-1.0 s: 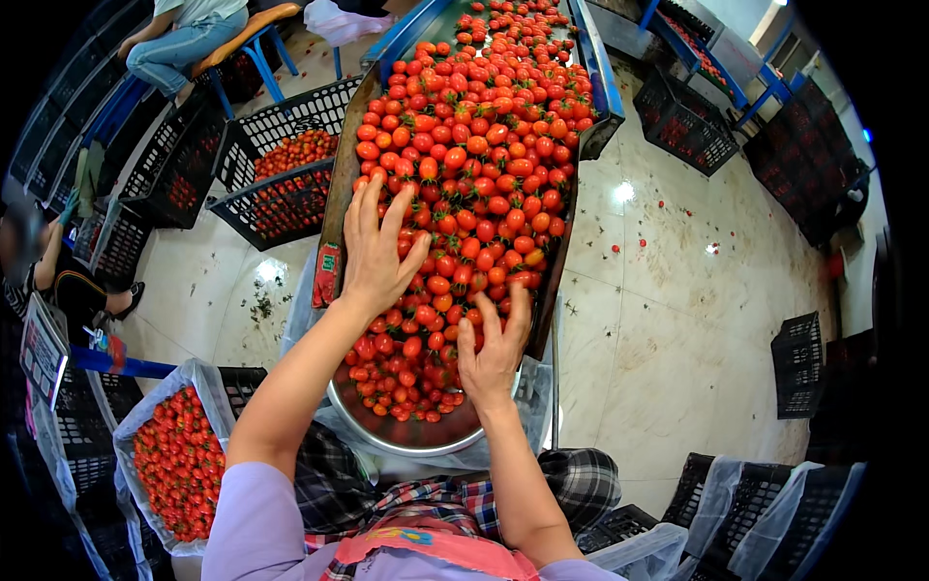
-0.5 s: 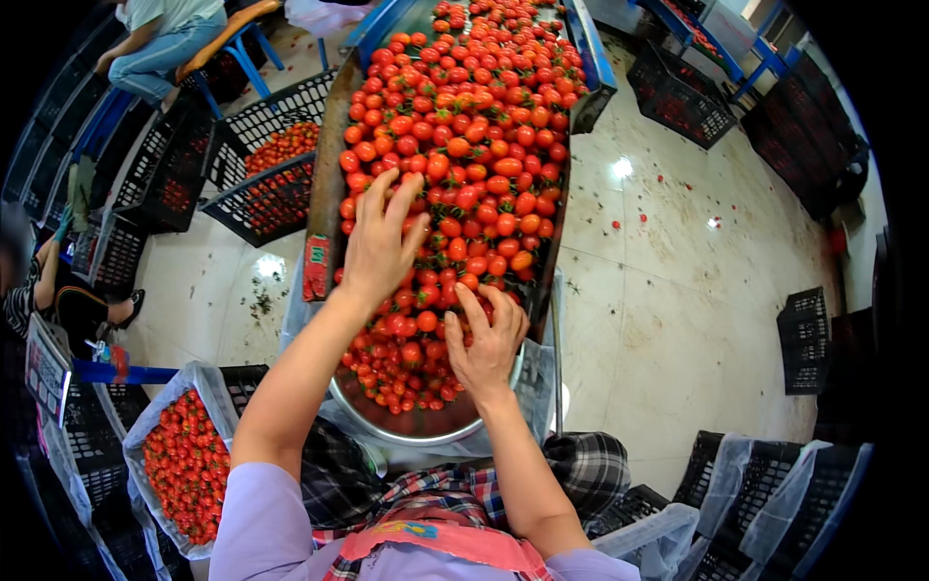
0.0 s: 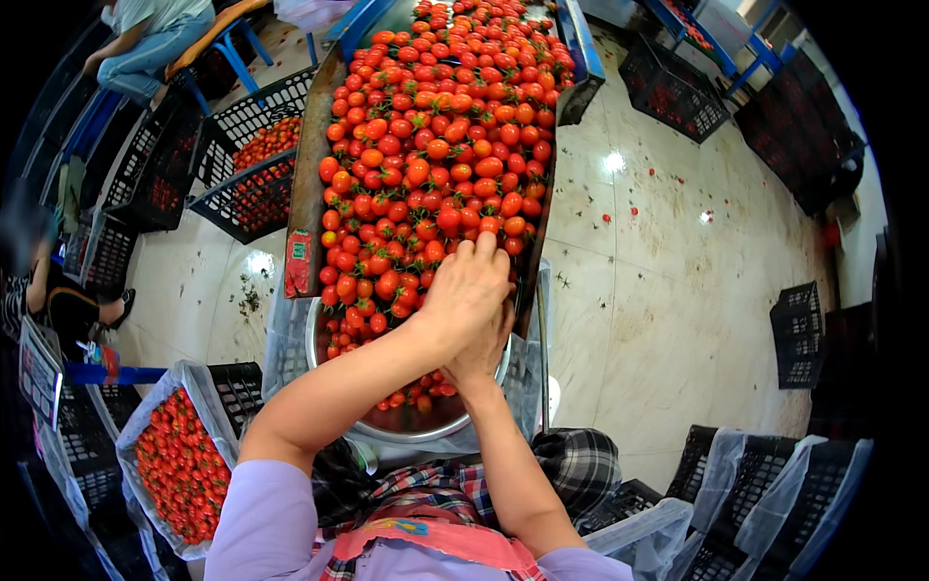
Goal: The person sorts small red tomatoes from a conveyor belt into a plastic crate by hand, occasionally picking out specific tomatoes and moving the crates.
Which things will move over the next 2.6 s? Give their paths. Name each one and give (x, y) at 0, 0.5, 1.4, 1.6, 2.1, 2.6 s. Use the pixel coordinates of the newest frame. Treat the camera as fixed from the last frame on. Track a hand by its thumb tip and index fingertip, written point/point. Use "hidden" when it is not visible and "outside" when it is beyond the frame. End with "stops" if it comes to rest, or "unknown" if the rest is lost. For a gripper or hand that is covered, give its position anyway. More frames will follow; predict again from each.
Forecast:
orange-red tomato: (489, 228) (268, 91) hidden hidden hidden hidden
pile of small red tomatoes: (414, 254) (417, 234) (410, 249) (419, 246) (434, 239) (425, 264)
left hand: (490, 278)/(492, 263) (291, 130)/(274, 107) (332, 265)/(333, 258) (350, 289)/(355, 275) (418, 229)/(415, 192) (399, 263)/(396, 241)
right hand: (428, 318)/(462, 280) (436, 311)/(444, 280) (441, 305)/(461, 272) (444, 310)/(459, 279) (443, 299)/(465, 270) (437, 315)/(451, 291)

